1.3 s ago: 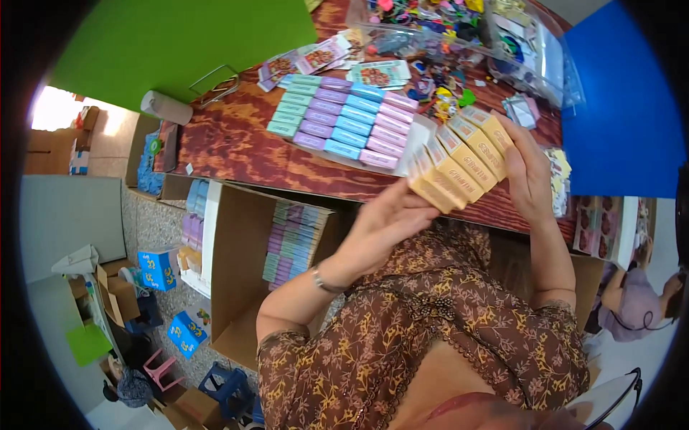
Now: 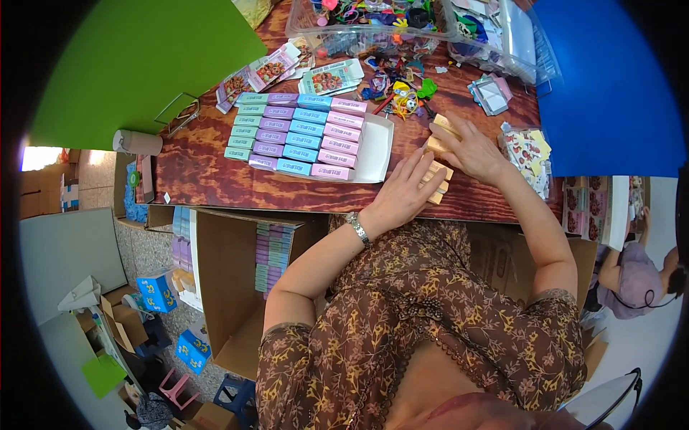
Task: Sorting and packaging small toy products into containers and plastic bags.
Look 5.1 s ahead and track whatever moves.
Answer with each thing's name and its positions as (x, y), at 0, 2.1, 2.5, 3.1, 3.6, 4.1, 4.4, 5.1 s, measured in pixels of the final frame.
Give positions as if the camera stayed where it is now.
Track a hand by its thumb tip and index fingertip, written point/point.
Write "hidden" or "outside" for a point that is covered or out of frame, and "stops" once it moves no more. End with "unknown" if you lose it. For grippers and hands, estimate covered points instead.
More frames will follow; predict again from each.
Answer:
stack of three yellow boxes: (440, 135) (445, 131) (439, 130) (427, 104) (395, 116) (389, 124) (387, 125) (379, 129)
single yellow box: (442, 171) (432, 161) stops
left hand: (427, 196)/(445, 170) (427, 99)/(443, 104) (429, 99)/(441, 108) (366, 127)/(363, 103) (367, 125)/(365, 103) (366, 128)/(364, 108) (362, 126)/(366, 106) (361, 125)/(364, 106)
right hand: (447, 156)/(434, 126) (432, 145)/(436, 104) (434, 145)/(440, 103) (434, 126)/(430, 79) (403, 137)/(402, 98) (401, 140)/(391, 103) (402, 142)/(385, 106) (399, 142)/(368, 124)

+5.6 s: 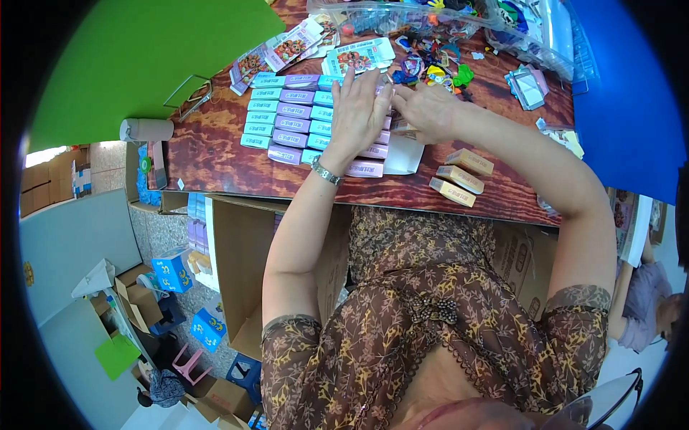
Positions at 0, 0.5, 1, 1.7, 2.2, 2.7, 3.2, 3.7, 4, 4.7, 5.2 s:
pair of yellow boxes: (456, 186) (456, 186) (456, 186) (456, 186) (451, 182) (447, 180) (445, 168) (414, 151) (414, 153) (400, 151) (402, 150)
left hand: (391, 94)/(378, 73) (379, 84)/(358, 63) (384, 87)/(353, 60) (403, 106)/(407, 82) (395, 100)/(390, 69) (384, 168)/(384, 123) (382, 165)/(384, 122) (379, 164)/(379, 122) stops
right hand: (424, 132)/(397, 100) (407, 132)/(375, 85) (412, 135)/(386, 81) (411, 74)/(420, 72) (458, 197)/(454, 170) (454, 197)/(448, 162) (456, 186)/(451, 145) (427, 167)/(426, 134) (428, 170)/(409, 139) (423, 161)/(399, 150) (406, 167)/(394, 139)

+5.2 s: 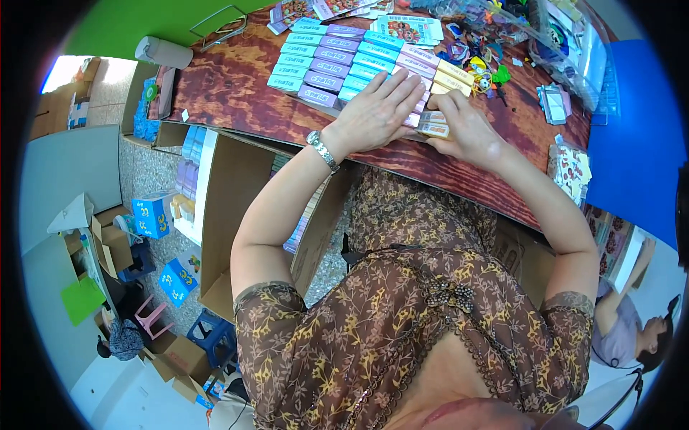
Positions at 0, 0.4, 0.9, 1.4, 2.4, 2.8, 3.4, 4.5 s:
pair of yellow boxes: (434, 125) (429, 123) (432, 124) (435, 125) (441, 128) stops
single yellow box: (508, 149) (508, 149) (508, 149) (508, 149) (508, 149) (508, 149) (506, 117) (444, 101)
left hand: (411, 130)/(421, 88) (411, 130)/(420, 89) (403, 124)/(415, 89) (425, 142)/(433, 92) (418, 137)/(441, 110) (426, 138)/(443, 116) (425, 135)/(445, 116) (423, 137)/(434, 126)
right hand: (436, 141)/(431, 110) (419, 128)/(423, 81) (398, 131)/(391, 81) (447, 139)/(441, 110) (459, 135)/(451, 120) (455, 142)/(449, 124) (503, 138)/(512, 109) (448, 123)/(440, 79)

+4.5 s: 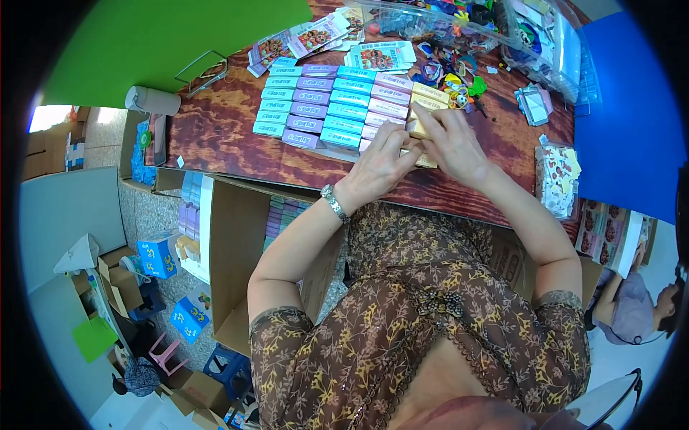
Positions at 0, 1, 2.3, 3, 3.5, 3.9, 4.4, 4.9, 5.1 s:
left hand: (407, 163)/(415, 152) (410, 161)/(394, 111) (415, 138)/(398, 102) (414, 138)/(397, 107) (415, 139)/(398, 105) (415, 136)/(393, 102) (407, 130)/(394, 106) (333, 89)/(320, 72) (335, 91)/(321, 73)
right hand: (429, 146)/(416, 105) (402, 126)/(401, 77) (416, 105)/(410, 97) (410, 102)/(409, 95) (411, 106)/(405, 97) (413, 112)/(402, 98) (352, 73)/(341, 63) (350, 71)/(336, 69) (350, 73)/(336, 69)

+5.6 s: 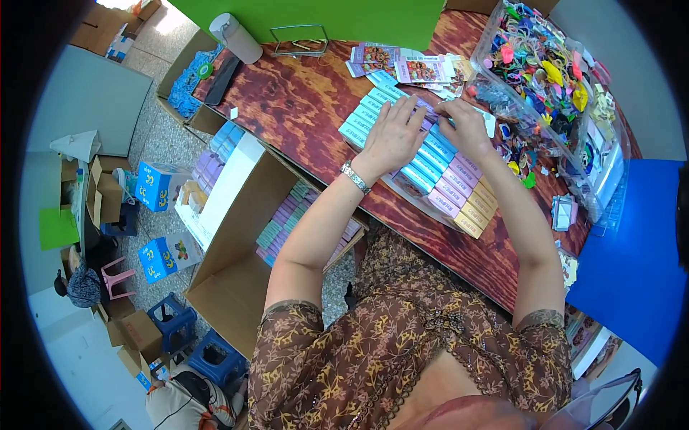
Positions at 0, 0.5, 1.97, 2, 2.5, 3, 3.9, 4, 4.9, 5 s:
left hand: (424, 134)/(421, 107) (425, 135)/(423, 108) (426, 135)/(428, 108) (426, 135)/(428, 108) (417, 128)/(417, 113) (418, 168)/(399, 117) (390, 153)/(389, 116) (385, 149)/(384, 117) (460, 154)/(474, 136) (482, 166)/(497, 150)
right hand: (443, 120)/(438, 111) (444, 118)/(439, 113) (442, 121)/(436, 114) (442, 121)/(436, 114) (430, 125)/(422, 104) (409, 149)/(410, 105) (538, 109)/(538, 96) (584, 133)/(591, 128) (607, 174)/(609, 180) (616, 171)/(618, 178)

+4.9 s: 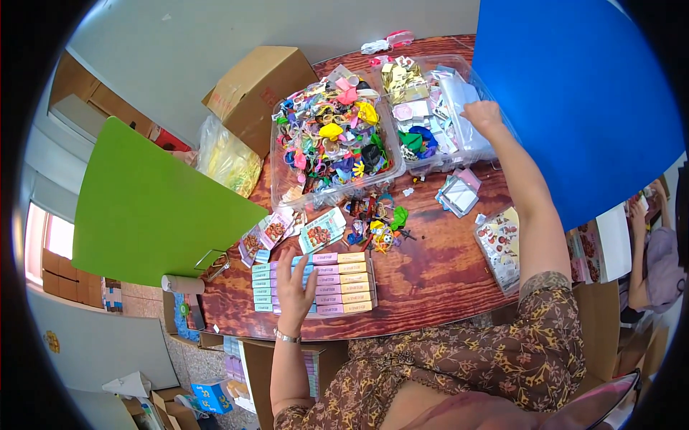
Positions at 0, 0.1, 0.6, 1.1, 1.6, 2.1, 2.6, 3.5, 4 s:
clear plastic bag: (463, 110) (463, 111) (468, 106) (460, 96) (479, 218) (428, 377) (452, 375) (495, 326) (416, 215)
left hand: (312, 272)/(305, 256) (328, 266)/(323, 250) (406, 265)/(406, 246) (422, 211)/(409, 186) (416, 189)/(420, 177) (385, 210)/(394, 226) (356, 211)/(406, 209) (374, 264)/(381, 240) (210, 206)/(205, 192)
right hand: (460, 113)/(469, 111) (458, 102)/(468, 101) (463, 129)/(471, 124) (490, 46)/(482, 56) (487, 101)/(483, 112) (413, 341)/(416, 339) (436, 262)/(424, 262) (453, 309)/(443, 302) (380, 232)/(380, 226)

